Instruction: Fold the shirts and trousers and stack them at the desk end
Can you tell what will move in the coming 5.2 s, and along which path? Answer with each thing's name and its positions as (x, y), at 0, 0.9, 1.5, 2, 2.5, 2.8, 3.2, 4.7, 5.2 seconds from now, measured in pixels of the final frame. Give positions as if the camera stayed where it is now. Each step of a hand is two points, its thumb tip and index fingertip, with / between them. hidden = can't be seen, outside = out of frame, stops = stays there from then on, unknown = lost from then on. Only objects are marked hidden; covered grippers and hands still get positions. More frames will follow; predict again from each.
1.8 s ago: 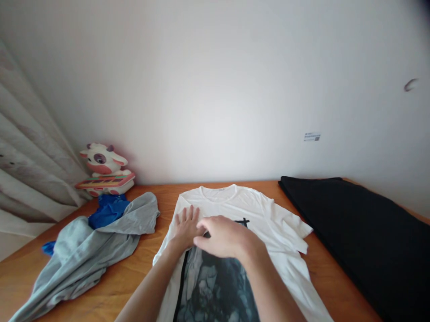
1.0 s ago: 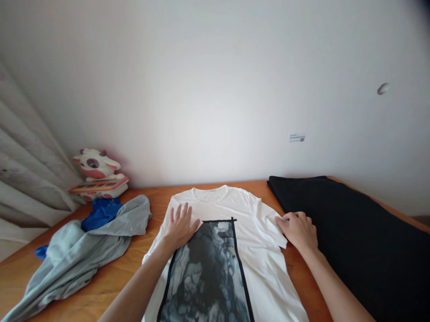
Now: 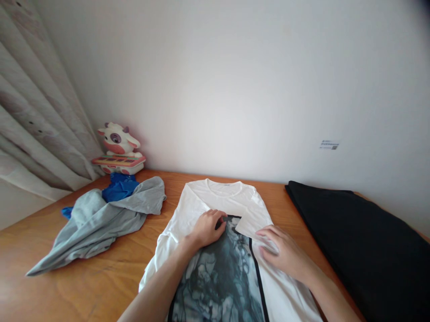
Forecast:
white T-shirt with dark print: (220, 258) (221, 257) (222, 253) (221, 254) (220, 259) (223, 260) (216, 259) (224, 254) (227, 242)
left hand: (225, 224)/(228, 220) (225, 211)/(227, 209) (258, 195)/(255, 199) (257, 195)/(256, 188) (264, 222)/(257, 208) (267, 206)/(260, 196) (244, 208)/(249, 199) (158, 263)/(164, 266) (156, 236)/(157, 240)
right hand: (264, 248)/(256, 238) (274, 247)/(266, 248) (273, 250)/(265, 249) (275, 249)/(265, 248) (275, 256)/(265, 255) (267, 250)/(268, 257) (267, 246)/(272, 255) (312, 309)/(299, 300) unknown

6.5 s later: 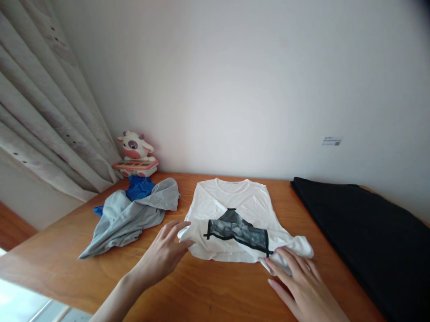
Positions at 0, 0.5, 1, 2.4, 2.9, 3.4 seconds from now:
white T-shirt with dark print: (235, 225) (234, 225) (236, 242) (237, 252) (240, 262) (247, 250)
left hand: (182, 243)/(192, 244) (179, 216)/(182, 218) (180, 279)/(186, 246) (168, 285)/(183, 276) (153, 302)/(179, 288) (187, 216)/(188, 207)
right hand: (274, 280)/(265, 261) (274, 265)/(266, 256) (311, 266)/(303, 256) unknown

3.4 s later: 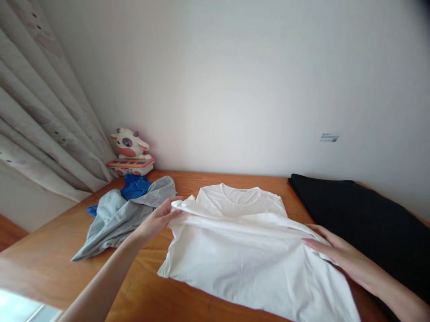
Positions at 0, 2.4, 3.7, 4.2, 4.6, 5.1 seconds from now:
white T-shirt with dark print: (245, 249) (240, 257) (242, 260) (242, 260) (244, 249) (239, 246)
left hand: (184, 215)/(184, 206) (195, 206)/(189, 208) (165, 247)/(169, 250) (161, 243)/(171, 238) (187, 191)/(186, 192) (192, 188)/(193, 188)

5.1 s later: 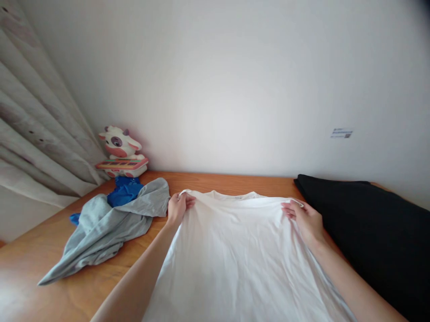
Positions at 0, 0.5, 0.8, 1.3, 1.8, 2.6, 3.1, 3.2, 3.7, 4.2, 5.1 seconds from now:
white T-shirt with dark print: (239, 259) (237, 254) (237, 253) (239, 255) (239, 255) (231, 248) (237, 246) (241, 244) (311, 254) (410, 266) outside
left hand: (186, 191)/(187, 191) (192, 184)/(193, 183) (208, 198)/(209, 187) (218, 205)/(213, 196) (198, 205)/(195, 196) (196, 196)/(195, 197) (208, 208)/(204, 208) (212, 201)/(210, 201) (282, 164)/(281, 164) outside outside
right hand: (288, 197)/(288, 197) (276, 189)/(275, 185) (268, 197)/(269, 190) (253, 206)/(255, 198) (276, 205)/(279, 198) (275, 204)/(273, 203) (293, 250)/(303, 255) (304, 261)/(314, 267) outside outside outside

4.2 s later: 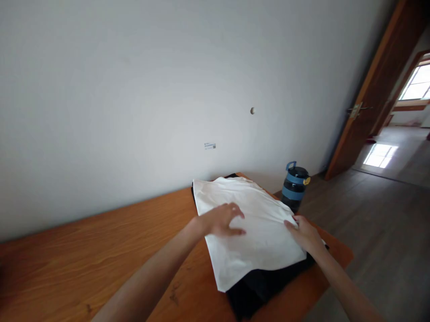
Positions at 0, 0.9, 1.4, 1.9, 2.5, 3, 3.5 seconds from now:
white T-shirt with dark print: (250, 225) (253, 227) (256, 234) (259, 225) stops
left hand: (242, 234)/(243, 219) (243, 298)/(249, 295) (217, 208)/(219, 204) (199, 193)/(198, 182) (238, 226)/(231, 210) (187, 263)/(190, 245) (53, 307)/(72, 285)
right hand: (287, 219)/(290, 217) (293, 216)/(296, 213) (253, 226)/(254, 215) (246, 237)/(247, 225) (245, 240)/(246, 231) (217, 211)/(228, 204) (147, 243)/(153, 236)

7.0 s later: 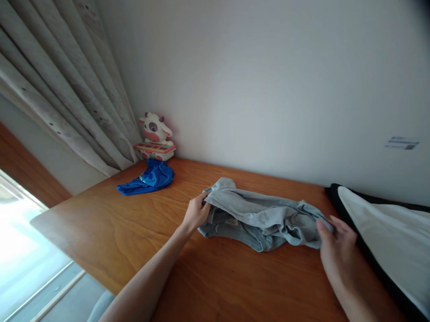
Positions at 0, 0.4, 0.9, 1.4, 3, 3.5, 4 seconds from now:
light gray garment: (259, 219) (251, 219) (251, 221) (263, 233) (293, 250) (300, 301) (295, 250)
left hand: (212, 201)/(218, 198) (225, 208)/(224, 192) (213, 212)/(214, 207) (239, 243)/(251, 219) (217, 205)/(222, 198) (279, 206)/(287, 188) (238, 186)/(260, 170)
right hand: (315, 223)/(319, 213) (287, 229)/(286, 223) (280, 231)/(291, 211) (257, 231)/(269, 204) unknown

